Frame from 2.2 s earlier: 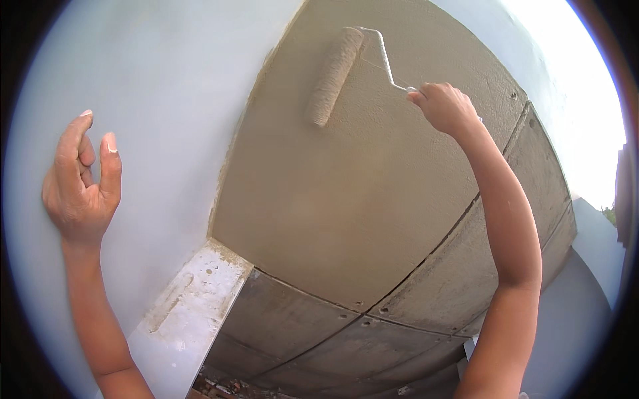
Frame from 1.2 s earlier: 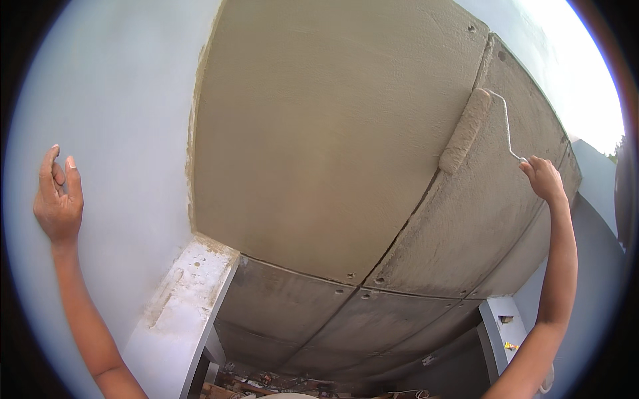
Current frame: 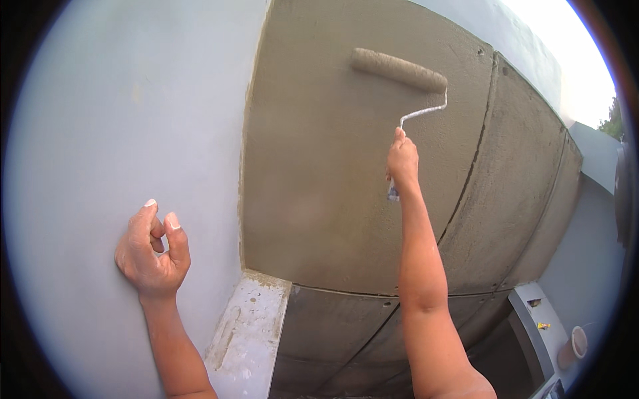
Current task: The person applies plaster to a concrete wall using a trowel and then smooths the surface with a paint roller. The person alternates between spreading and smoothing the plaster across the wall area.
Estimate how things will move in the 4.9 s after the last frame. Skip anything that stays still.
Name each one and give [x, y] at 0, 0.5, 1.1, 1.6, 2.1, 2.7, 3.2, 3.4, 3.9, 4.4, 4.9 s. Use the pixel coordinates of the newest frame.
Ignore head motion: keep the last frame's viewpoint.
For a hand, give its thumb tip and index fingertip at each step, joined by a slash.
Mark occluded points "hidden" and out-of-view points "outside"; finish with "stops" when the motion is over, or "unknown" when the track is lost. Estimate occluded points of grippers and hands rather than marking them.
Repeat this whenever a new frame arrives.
paint roller with white handle: [399, 70] [412, 9] [367, 167] [335, 264] [313, 272] [316, 201] [337, 55] [339, 9] outside outside [310, 44]
left hand: [167, 214]/[152, 201] [168, 215]/[151, 203] [161, 209]/[149, 196] [167, 216]/[159, 200] [296, 360]/[293, 352] [320, 379]/[319, 376] [319, 379]/[319, 373] [318, 374]/[319, 370] [321, 376]/[323, 371] [320, 378]/[322, 371] [315, 379]/[319, 372]
right hand: [401, 130]/[393, 151] [413, 42]/[405, 62] [360, 232]/[354, 247] [331, 312]/[325, 326] [316, 322]/[306, 336] [313, 259]/[306, 274] [338, 109]/[329, 135] [347, 52]/[337, 76] outside/[333, 14] [336, 6]/[328, 26] [311, 99]/[301, 126]

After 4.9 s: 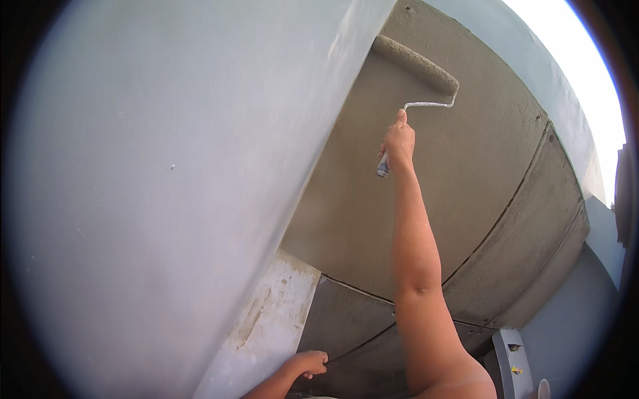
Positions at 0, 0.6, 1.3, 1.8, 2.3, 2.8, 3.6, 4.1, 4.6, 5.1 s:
paint roller with white handle: [417, 64] [367, 167] [351, 189] [370, 156] [392, 109] [400, 74] [424, 40] [442, 48] [470, 39] [422, 14]
left hand: [321, 369]/[324, 363] [321, 369]/[324, 362] [324, 369]/[324, 361] [323, 370]/[324, 361] [319, 366]/[323, 358] [319, 360]/[323, 354] [330, 347]/[329, 341] [316, 349]/[316, 344] [313, 358]/[317, 350] [316, 356]/[320, 349]
right hand: [402, 112]/[388, 133] [341, 222]/[333, 237] [334, 243]/[327, 256] [346, 210]/[338, 222] [373, 163]/[363, 179] [387, 128]/[377, 145] [416, 77]/[403, 97] [434, 59]/[420, 72] [470, 74]/[455, 86] [425, 47]/[412, 63]

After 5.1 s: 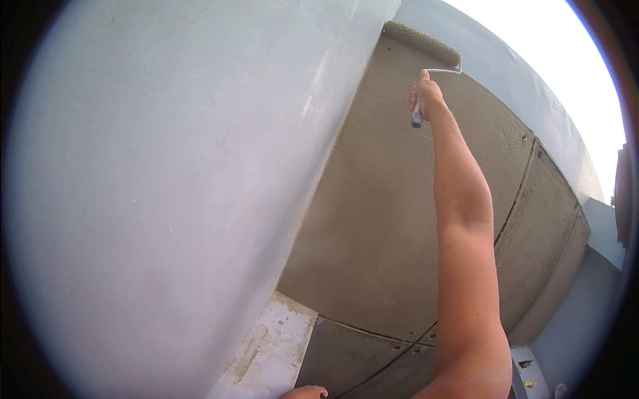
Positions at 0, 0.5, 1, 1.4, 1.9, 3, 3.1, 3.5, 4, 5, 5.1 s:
paint roller with white handle: [423, 43] [405, 108] [360, 219] [377, 176] [411, 89] [470, 98] [463, 114] [423, 211] [367, 299] [423, 288] [436, 266]
left hand: outside/[323, 394] outside/[325, 398] outside outside outside/[325, 397] outside outside outside outside [300, 374]/[296, 361] [294, 374]/[289, 361]
right hand: [426, 75]/[415, 90] [396, 155]/[387, 177] [346, 273]/[335, 289] [363, 232]/[354, 250] [408, 136]/[396, 156] [474, 133]/[463, 149] [464, 158]/[452, 174] [414, 265]/[399, 283] [360, 347]/[348, 360] [412, 334]/[399, 346] [424, 315]/[410, 328]

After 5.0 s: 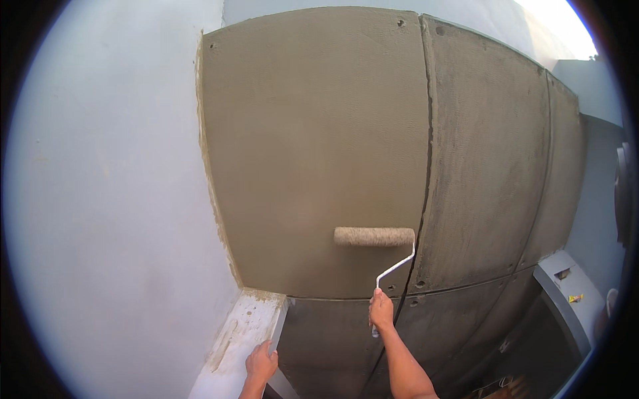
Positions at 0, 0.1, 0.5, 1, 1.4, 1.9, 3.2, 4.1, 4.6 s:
paint roller with white handle: [373, 236] [374, 211] [380, 96] outside outside [432, 97] [375, 317] [301, 276] [362, 269]
left hand: [275, 353]/[270, 343] [271, 354]/[264, 344] [267, 355]/[258, 346] [270, 354]/[261, 346] [271, 355]/[260, 347] [263, 356]/[255, 348] [265, 357]/[260, 350] [326, 361]/[326, 343] [357, 352]/[371, 342]
right hand: [378, 289]/[372, 304] [378, 268]/[372, 283] [391, 154]/[386, 179] [393, 24]/[385, 45] [418, 23]/[411, 45] [416, 117]/[411, 142] [380, 357]/[373, 371] [332, 345]/[318, 352] [350, 368]/[364, 375]

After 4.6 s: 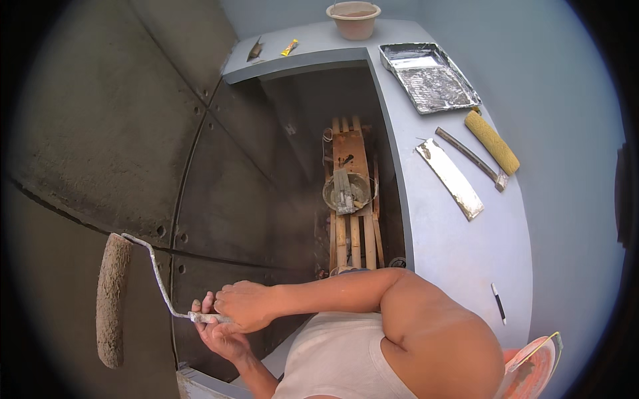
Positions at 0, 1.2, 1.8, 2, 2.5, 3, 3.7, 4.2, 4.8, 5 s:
paint roller with white handle: [113, 299] [224, 312] [231, 269] [232, 248] [209, 290] [188, 308] [220, 294] [230, 325] [229, 308] [224, 297]
rectangular plastering trowel: [256, 50] [256, 50] [256, 50] [256, 50] [256, 50] [256, 50] [256, 50] [253, 52] [260, 57] [246, 63]
left hand: [204, 319]/[197, 299] [284, 344]/[289, 344] [278, 318]/[286, 323] [283, 305]/[280, 304] [266, 330]/[271, 326] [254, 338]/[260, 337] [273, 323]/[279, 325] [292, 337]/[304, 338] [285, 320]/[296, 324] [277, 316]/[288, 321]
right hand: [219, 333]/[235, 312] [269, 250]/[278, 237] [332, 251]/[341, 242] [322, 259]/[326, 247] [298, 301]/[295, 290] [297, 333]/[297, 318] [276, 93]/[282, 99] [245, 59]/[253, 63] [263, 69]/[259, 65] [258, 77]/[249, 72]

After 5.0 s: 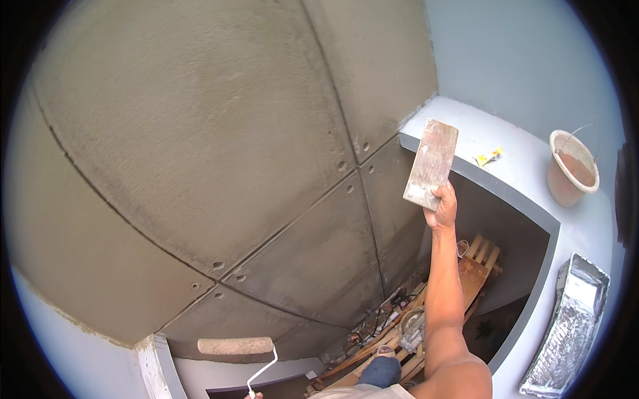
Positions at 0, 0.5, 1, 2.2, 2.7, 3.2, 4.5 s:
paint roller with white handle: [236, 346] [242, 343] [236, 344] [234, 336] [216, 338] [118, 298] [28, 236]
rectangular plastering trowel: [431, 165] [183, 236] [45, 207] [32, 222] [80, 332] [255, 343] [226, 335]
left hand: [257, 393]/outside [259, 392]/[261, 398] [243, 385]/[247, 389] [246, 380]/[251, 382] [237, 388]/[242, 396] [153, 344]/[169, 348] [56, 273]/[70, 286]
right hand: [436, 189]/[430, 170] [231, 247]/[223, 210] [44, 211]/[49, 195] [29, 227]/[31, 213] [96, 330]/[98, 313] [293, 322]/[292, 302] [250, 318]/[253, 310]

